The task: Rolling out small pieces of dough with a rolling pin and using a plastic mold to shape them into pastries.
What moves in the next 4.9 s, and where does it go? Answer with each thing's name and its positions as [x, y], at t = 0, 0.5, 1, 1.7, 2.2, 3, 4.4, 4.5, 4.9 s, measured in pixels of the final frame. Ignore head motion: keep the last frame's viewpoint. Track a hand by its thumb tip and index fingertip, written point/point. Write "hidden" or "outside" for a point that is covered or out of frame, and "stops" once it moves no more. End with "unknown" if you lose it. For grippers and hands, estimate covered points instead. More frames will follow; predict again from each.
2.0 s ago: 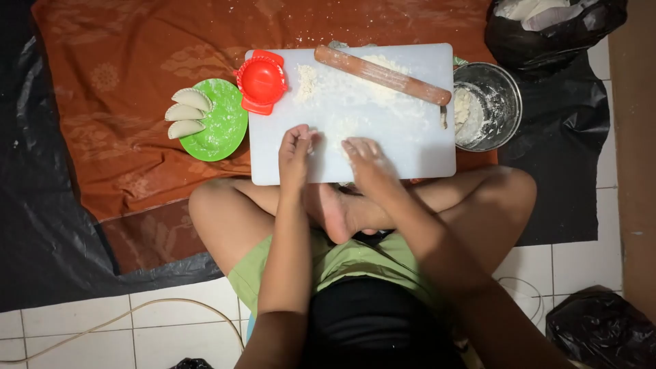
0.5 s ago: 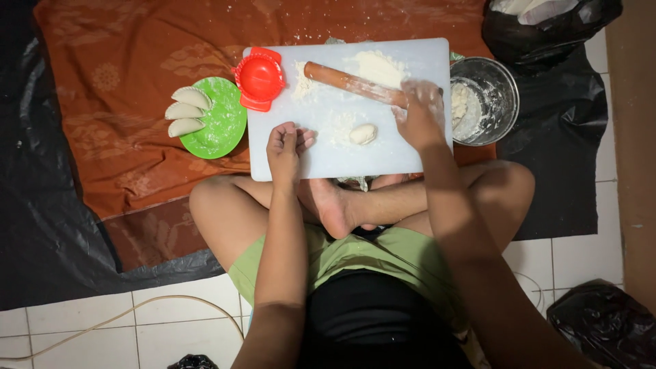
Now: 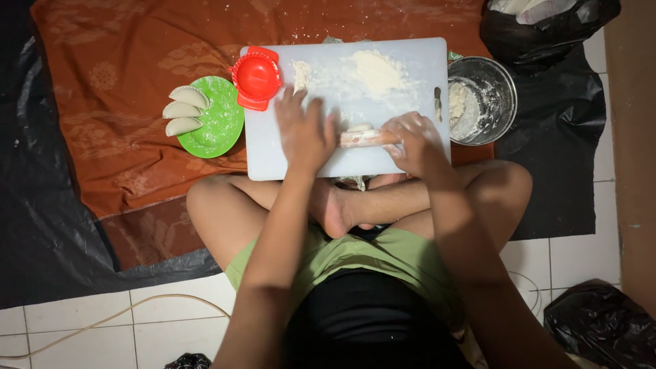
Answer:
wooden rolling pin: [359, 138] [356, 116] [360, 114] [359, 107] [362, 140] [375, 137] [355, 121] [357, 130] [367, 110]
left hand: [333, 113]/[321, 101] [329, 84]/[306, 63] [347, 75]/[321, 54] [339, 68]/[315, 39] [353, 144]/[332, 113] [333, 137]/[318, 120] [348, 100]/[324, 71] [347, 119]/[326, 90] [361, 153]/[356, 136]
right hand: [384, 146]/[383, 129] [379, 92]/[387, 74] [384, 83]/[396, 67] [384, 76]/[397, 55] [391, 152]/[392, 135] [406, 154]/[410, 139] [382, 103]/[390, 82] [384, 127]/[386, 105] [397, 133]/[401, 124]

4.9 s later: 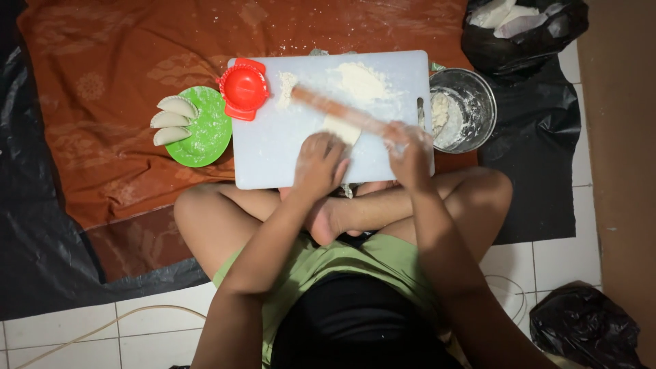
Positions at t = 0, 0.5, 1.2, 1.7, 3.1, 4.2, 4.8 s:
wooden rolling pin: [356, 119] [392, 96] [348, 123] [352, 142] [352, 152] [381, 101] [357, 153]
piece of white dough: [341, 131] [355, 130] [351, 134] [351, 134] [351, 134] [348, 127] [348, 140]
left hand: [349, 161]/[344, 144] [331, 122]/[343, 126] [324, 85]/[311, 70] [340, 123]/[315, 97] [337, 152]/[319, 126] [335, 123]/[341, 121] [339, 139]/[319, 117]
right hand: [385, 142]/[388, 132] [409, 137]/[424, 117] [366, 88]/[372, 65] [372, 124]/[379, 102] [368, 169]/[375, 141] [405, 137]/[422, 123] [376, 161]/[380, 136]

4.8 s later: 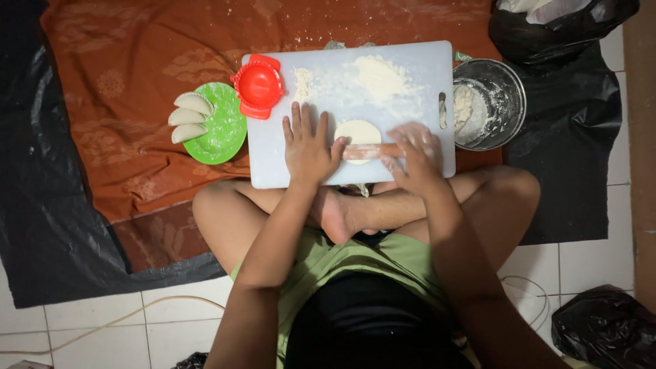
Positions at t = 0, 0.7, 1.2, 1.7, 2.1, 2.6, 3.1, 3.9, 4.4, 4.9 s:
wooden rolling pin: [364, 152] [357, 142] [351, 147] [351, 119] [357, 152] [407, 85] [423, 74] [366, 156] [353, 131] [353, 114]
left hand: [345, 138]/[325, 115] [344, 132]/[320, 104] [337, 141]/[315, 112] [328, 89]/[306, 62] [343, 158]/[321, 129] [371, 154]/[355, 126] [368, 128]/[364, 129] [344, 148]/[323, 125] [329, 101]/[307, 78] [327, 71]/[303, 48]
right hand: [383, 159]/[388, 133] [383, 135]/[388, 108] [379, 144]/[378, 116] [373, 91]/[376, 59] [381, 162]/[384, 139] [425, 128]/[440, 112] [427, 127]/[446, 111] [392, 165]/[399, 142] [379, 106]/[387, 79] [383, 69]/[388, 41]

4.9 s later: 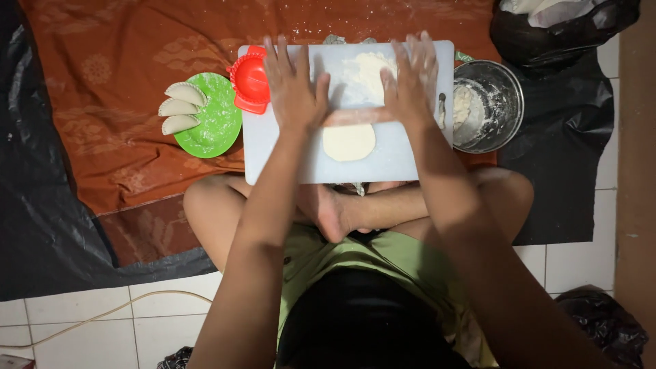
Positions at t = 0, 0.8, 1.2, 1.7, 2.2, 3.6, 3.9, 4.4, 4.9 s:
wooden rolling pin: [353, 117] [354, 109] [352, 150] [387, 99] [389, 97] [355, 145] [353, 135] [355, 148] [352, 119]
piece of white dough: [350, 137] [350, 137] [350, 137] [350, 137] [362, 140] [352, 138] stops
left hand: [327, 72]/[303, 46] [330, 68]/[308, 41] [331, 151]/[312, 126] [363, 149]/[337, 118] [357, 130]/[353, 128] [335, 139]/[309, 112] [335, 129]/[307, 99] [341, 167]/[310, 132] [333, 100]/[300, 68]
right hand: [386, 72]/[392, 43] [385, 59]/[394, 37] [383, 146]/[383, 124] [415, 133]/[430, 115] [416, 133]/[433, 114] [383, 136]/[384, 113] [378, 112]/[382, 90] [375, 149]/[379, 121] [375, 86]/[389, 54]

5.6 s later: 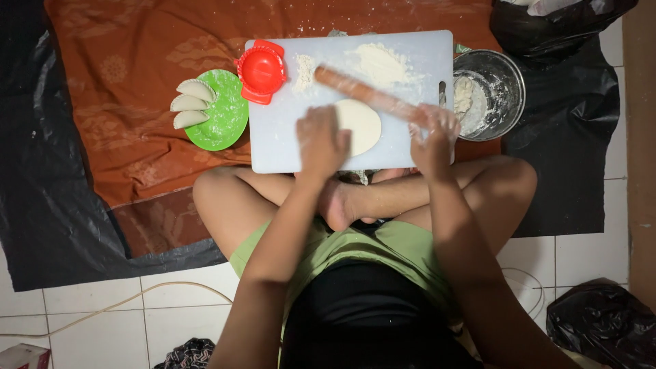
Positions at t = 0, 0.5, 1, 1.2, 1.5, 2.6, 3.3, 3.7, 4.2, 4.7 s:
wooden rolling pin: [377, 99] [403, 80] [389, 93] [376, 129] [354, 122] [342, 104] [340, 90] [348, 133] [391, 81] [397, 83]
left hand: [349, 130]/[334, 106] [363, 120]/[359, 116] [373, 149]/[368, 138] [339, 132]/[323, 115] [337, 106]/[315, 84] [315, 77]/[295, 55] [313, 52]/[289, 29] [334, 146]/[314, 118] [357, 119]/[344, 96] [344, 117]/[345, 117]
right hand: [408, 124]/[419, 105] [425, 118]/[440, 101] [419, 125]/[430, 107] [399, 141]/[405, 125] [377, 109]/[380, 85] [372, 78]/[383, 57] [361, 46]/[373, 29] [377, 154]/[379, 124] [419, 117]/[435, 101] [419, 119]/[433, 103]

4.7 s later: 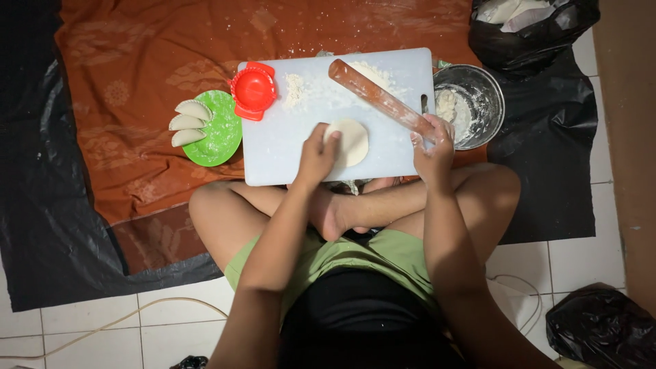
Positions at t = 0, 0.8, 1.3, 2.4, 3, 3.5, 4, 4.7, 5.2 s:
wooden rolling pin: [385, 100] [361, 156] [349, 130] [355, 138] [360, 67] [361, 79] stops
piece of white dough: [346, 142] [356, 144] [356, 144] [356, 144] [359, 137] [389, 146] [389, 136] [400, 144] [382, 150]
red plastic pastry mold: [253, 90] [253, 90] [253, 90] [253, 90] [253, 90] [253, 90] [248, 92] [344, 134] [343, 132]
left hand: [337, 133]/[339, 132] [344, 147]/[324, 127] [326, 106]/[310, 89] [323, 149]/[312, 128] [355, 126]/[335, 101] [393, 160]/[392, 143] [235, 103]/[228, 103] [340, 147]/[332, 136] [366, 160]/[360, 150]
right hand: [410, 133]/[423, 118] [381, 167]/[386, 139] [375, 111]/[383, 90] [380, 148]/[387, 131] [395, 97]/[409, 72] [427, 126]/[400, 129] [438, 116]/[399, 107] [443, 118]/[416, 112] [406, 136]/[398, 116]

